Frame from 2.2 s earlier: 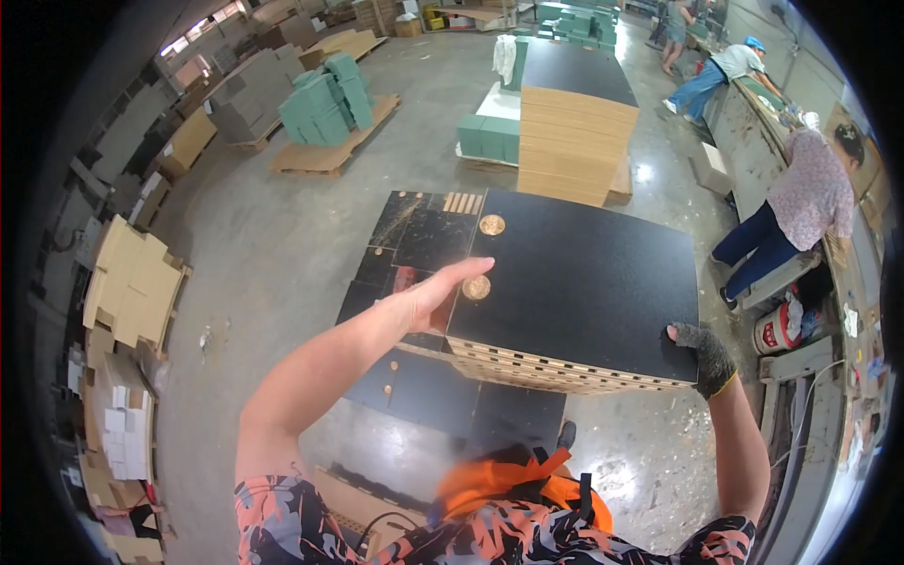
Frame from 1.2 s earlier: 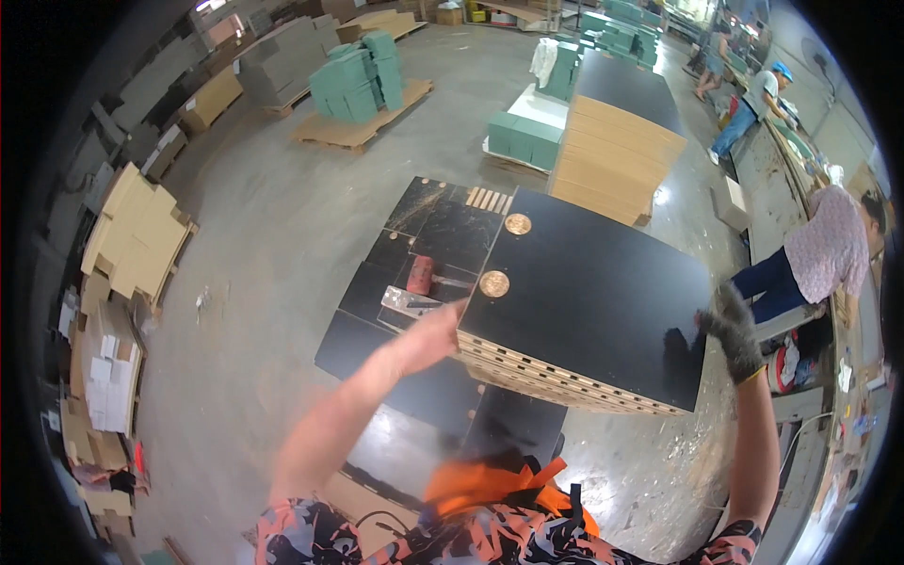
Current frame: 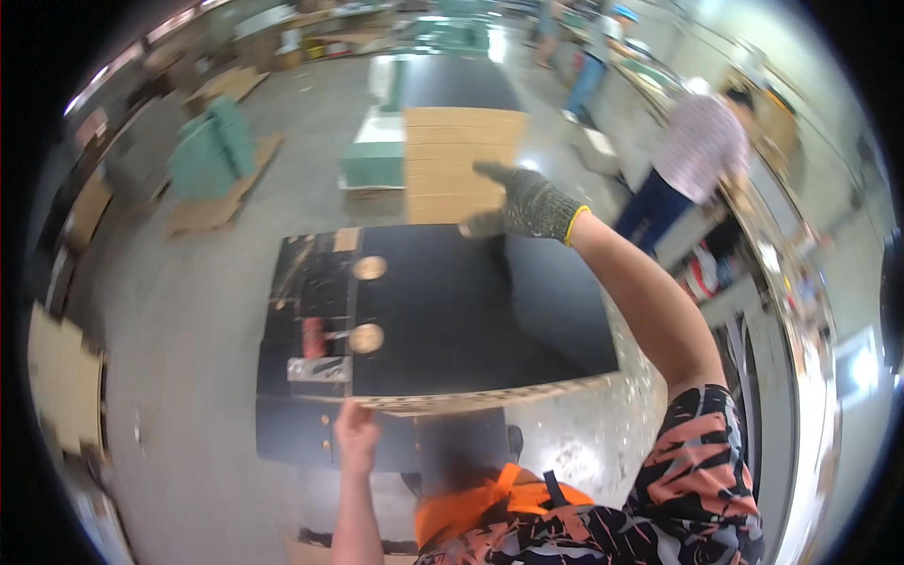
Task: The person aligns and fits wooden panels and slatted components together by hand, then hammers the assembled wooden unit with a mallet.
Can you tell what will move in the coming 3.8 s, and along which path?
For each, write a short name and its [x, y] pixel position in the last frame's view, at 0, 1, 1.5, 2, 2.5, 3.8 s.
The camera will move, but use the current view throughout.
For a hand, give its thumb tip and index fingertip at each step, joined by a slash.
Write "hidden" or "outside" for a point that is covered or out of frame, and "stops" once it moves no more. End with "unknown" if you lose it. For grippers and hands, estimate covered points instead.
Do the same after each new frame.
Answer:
left hand: [375, 420]/[369, 399] [399, 407]/[386, 372] [500, 418]/[505, 413] [540, 395]/[548, 372] [545, 402]/[553, 368] [555, 406]/[554, 382]
right hand: [469, 234]/[487, 168] [589, 347]/[583, 351] [579, 209]/[555, 213] [557, 246]/[542, 239] [556, 256]/[534, 263] [563, 231]/[544, 246]

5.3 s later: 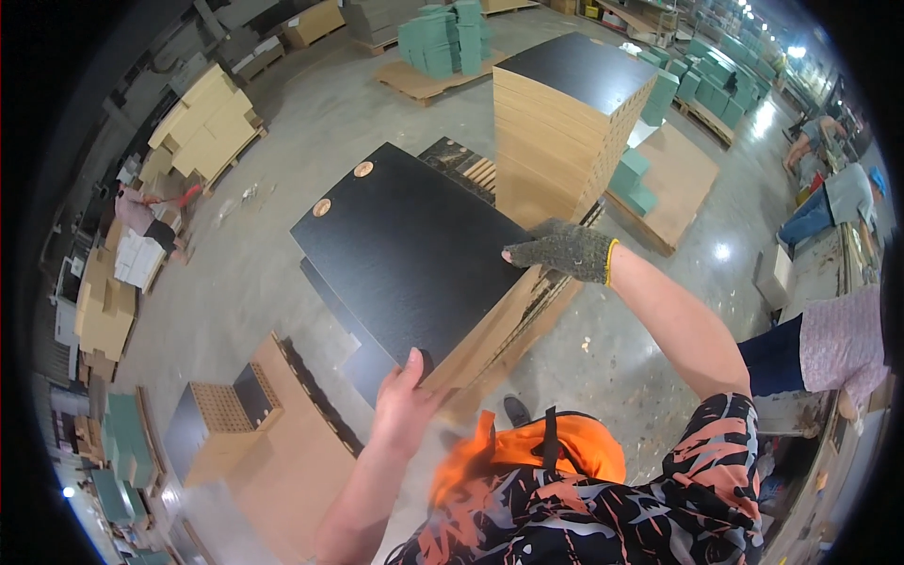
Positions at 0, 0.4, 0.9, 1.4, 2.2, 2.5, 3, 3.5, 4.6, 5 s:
left hand: [412, 350]/[428, 357] [405, 374]/[424, 377] [419, 378]/[429, 378] [419, 376]/[422, 374] [408, 367]/[420, 367] [406, 368]/[418, 370] [448, 382]/[437, 369] [438, 380]/[425, 377] [446, 389]/[421, 370] [462, 376]/[424, 355]
right hand: [509, 258]/[529, 262] [517, 255]/[546, 268] [516, 256]/[549, 270] [514, 258]/[541, 269] [537, 255]/[539, 251] [534, 248]/[539, 256] [532, 293]/[529, 277] [530, 298]/[532, 277] [518, 216]/[508, 215] [492, 209]/[478, 216]

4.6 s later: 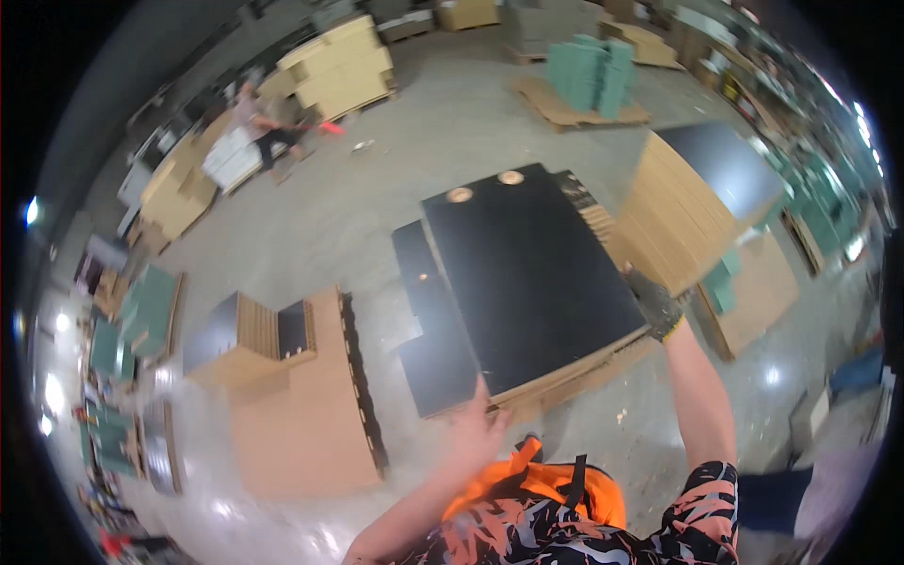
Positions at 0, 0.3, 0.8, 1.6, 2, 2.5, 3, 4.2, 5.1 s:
left hand: [497, 409]/[482, 382] [517, 403]/[491, 371] [489, 393]/[475, 359] [475, 272]/[464, 284] [475, 275]/[471, 283] [466, 272]/[472, 281] [481, 376]/[488, 376] [494, 387]/[500, 374] [292, 465]/[295, 464]
right hand: [622, 276]/[613, 272] [603, 262]/[587, 263] [608, 223]/[587, 227] [555, 203]/[561, 216] [547, 204]/[554, 216] [545, 203]/[553, 217] [626, 297]/[629, 306] [619, 317]/[629, 320] [299, 448]/[291, 428]

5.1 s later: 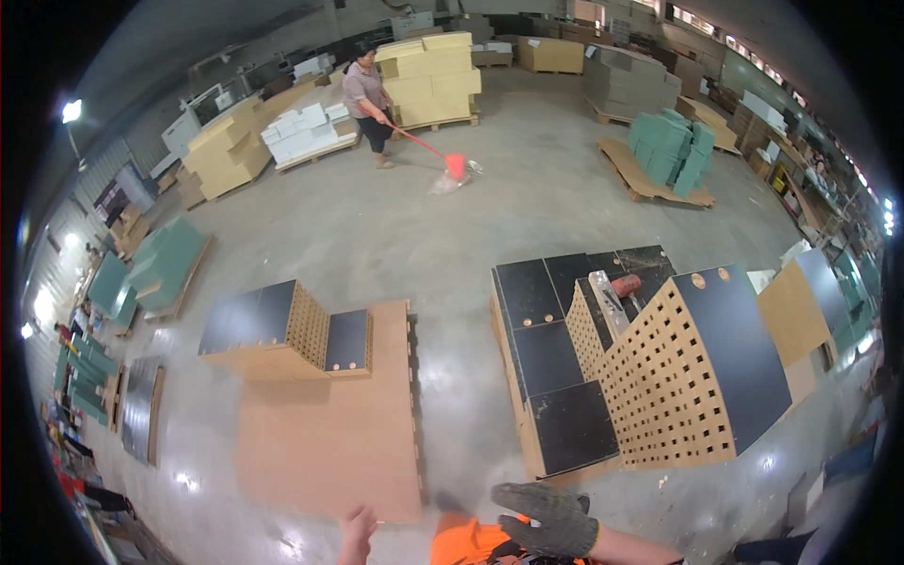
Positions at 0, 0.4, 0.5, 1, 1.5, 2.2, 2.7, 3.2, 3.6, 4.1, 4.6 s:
left hand: [369, 510]/[370, 508] [315, 484]/[316, 483] [319, 462]/[320, 461] [331, 363]/[330, 369] [368, 256]/[369, 261] [405, 166]/[405, 174] [485, 143]/[484, 151] [601, 159]/[603, 165] [649, 189]/[649, 196] [678, 280]/[683, 289] [673, 301]/[693, 312]
right hand: [503, 522]/[498, 498] [389, 474]/[383, 453] [386, 443]/[382, 423] [422, 272]/[421, 264] [463, 219]/[468, 216] [479, 205]/[484, 210] [536, 195]/[539, 205] [492, 239]/[490, 242] [544, 243]/[546, 250] [634, 292]/[632, 302] [649, 295]/[646, 307]

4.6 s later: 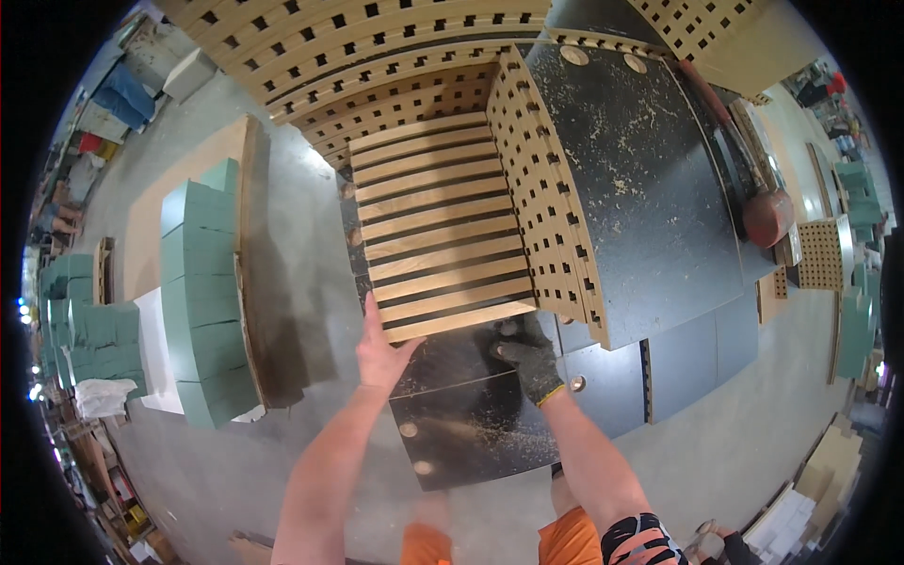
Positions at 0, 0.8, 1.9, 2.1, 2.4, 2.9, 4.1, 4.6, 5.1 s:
stack of slatted wooden panels: [439, 226] [428, 231] [429, 443] [453, 440] [496, 461] [537, 438] hidden hidden hidden
left hand: [421, 337]/[366, 293] [338, 301]/[340, 289] [447, 474]/[454, 463] [403, 450]/[415, 445] [341, 320]/[380, 361] [406, 345]/[405, 359] unknown
right hand: [503, 348]/[511, 319] [491, 321]/[493, 314] [496, 478]/[530, 397] [523, 468]/[544, 407] [522, 470]/[534, 418] [607, 424]/[570, 418] unknown

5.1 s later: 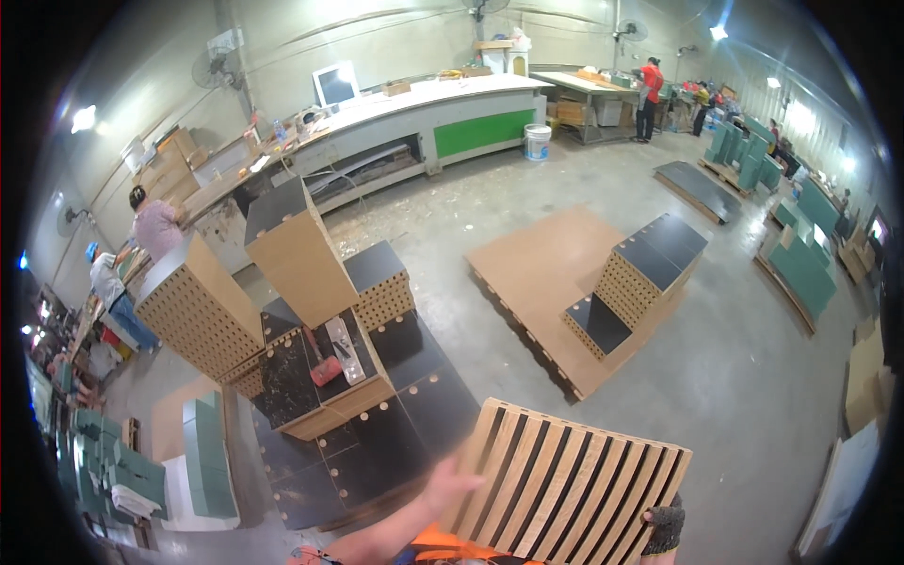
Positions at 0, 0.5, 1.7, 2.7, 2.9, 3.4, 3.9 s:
stack of slatted wooden panels: [568, 487] [616, 319] [420, 213] [379, 257] [375, 258] [377, 266] [379, 241]
left hand: [479, 478]/[483, 442] [564, 338]/[555, 326] [413, 271]/[406, 272] [403, 292]/[407, 301] [399, 290]/[401, 303] [403, 301]/[401, 312] [407, 271]/[402, 287]
right hand: [648, 514]/[648, 475] [671, 332]/[658, 318] [437, 193]/[421, 202] [374, 244]/[365, 257] [373, 245]/[364, 257] [381, 250]/[378, 257] [391, 232]/[385, 239]

